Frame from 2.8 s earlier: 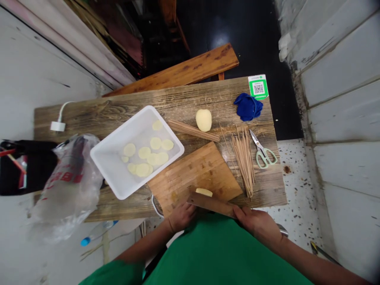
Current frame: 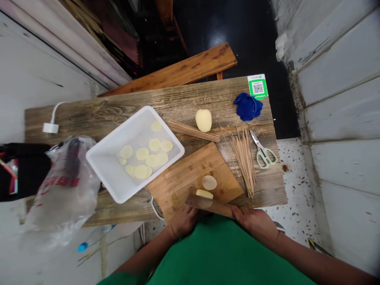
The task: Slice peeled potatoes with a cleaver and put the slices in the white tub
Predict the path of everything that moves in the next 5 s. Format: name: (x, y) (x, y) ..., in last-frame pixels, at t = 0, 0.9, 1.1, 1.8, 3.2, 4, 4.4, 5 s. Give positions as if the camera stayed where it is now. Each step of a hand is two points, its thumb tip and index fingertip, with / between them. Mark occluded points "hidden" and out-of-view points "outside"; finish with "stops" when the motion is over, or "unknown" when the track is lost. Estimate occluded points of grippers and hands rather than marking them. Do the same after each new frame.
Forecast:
left hand: (196, 213)/(199, 211) (196, 213)/(199, 211) (196, 213)/(199, 211) (195, 211)/(201, 200) (194, 211)/(201, 201) (197, 212)/(199, 211) (197, 212)/(201, 208) (197, 213)/(202, 203)

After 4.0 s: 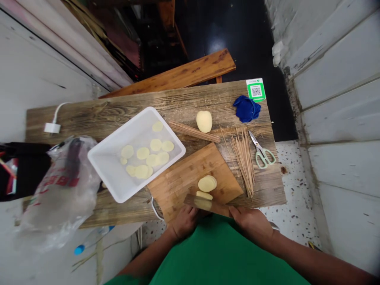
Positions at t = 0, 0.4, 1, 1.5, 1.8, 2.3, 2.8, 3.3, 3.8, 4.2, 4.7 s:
cleaver: (207, 205) (208, 205) (206, 200) (203, 203) (208, 206) (206, 203) (202, 197) (205, 205) (206, 203) stops
left hand: (197, 212)/(200, 211) (197, 212)/(201, 208) (197, 213)/(203, 203) (198, 213)/(203, 207) (198, 213)/(201, 211) unknown
right hand: (238, 216)/(232, 213) (239, 218)/(234, 215) (236, 211)/(230, 211) (233, 212)/(228, 211) (239, 219)/(233, 216) (236, 215)/(232, 215) (229, 204)/(224, 205) (235, 216)/(231, 215) (236, 214)/(231, 214) (231, 213)/(228, 212) unknown

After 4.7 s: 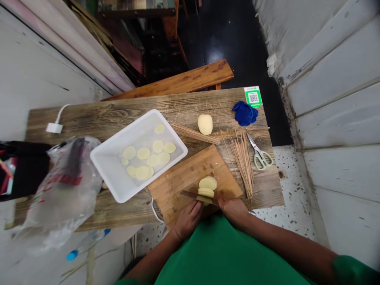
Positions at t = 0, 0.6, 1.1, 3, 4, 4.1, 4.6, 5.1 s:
cleaver: (205, 202) (205, 204) (205, 205) (205, 205) (204, 204) (203, 203) (199, 199) (202, 193)

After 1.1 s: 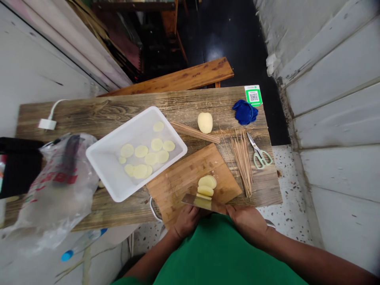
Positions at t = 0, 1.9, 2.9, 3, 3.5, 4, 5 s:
cleaver: (204, 204) (205, 204) (203, 203) (202, 202) (198, 198) (202, 192) (199, 197)
right hand: (234, 215)/(230, 214) (235, 216)/(230, 216) (229, 213)/(226, 211) (229, 212)/(225, 210) (223, 205)/(221, 205) (217, 194)/(220, 196) (223, 209)/(219, 209)

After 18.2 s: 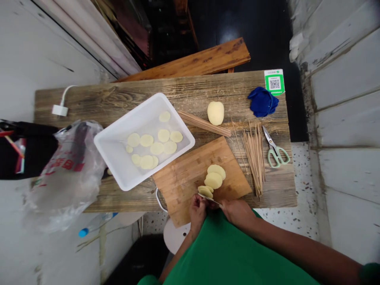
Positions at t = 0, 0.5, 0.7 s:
cleaver: (205, 198) (214, 201) (214, 201)
right hand: (222, 206)/(224, 209) (230, 211)/(233, 216) (231, 210)/(234, 215)

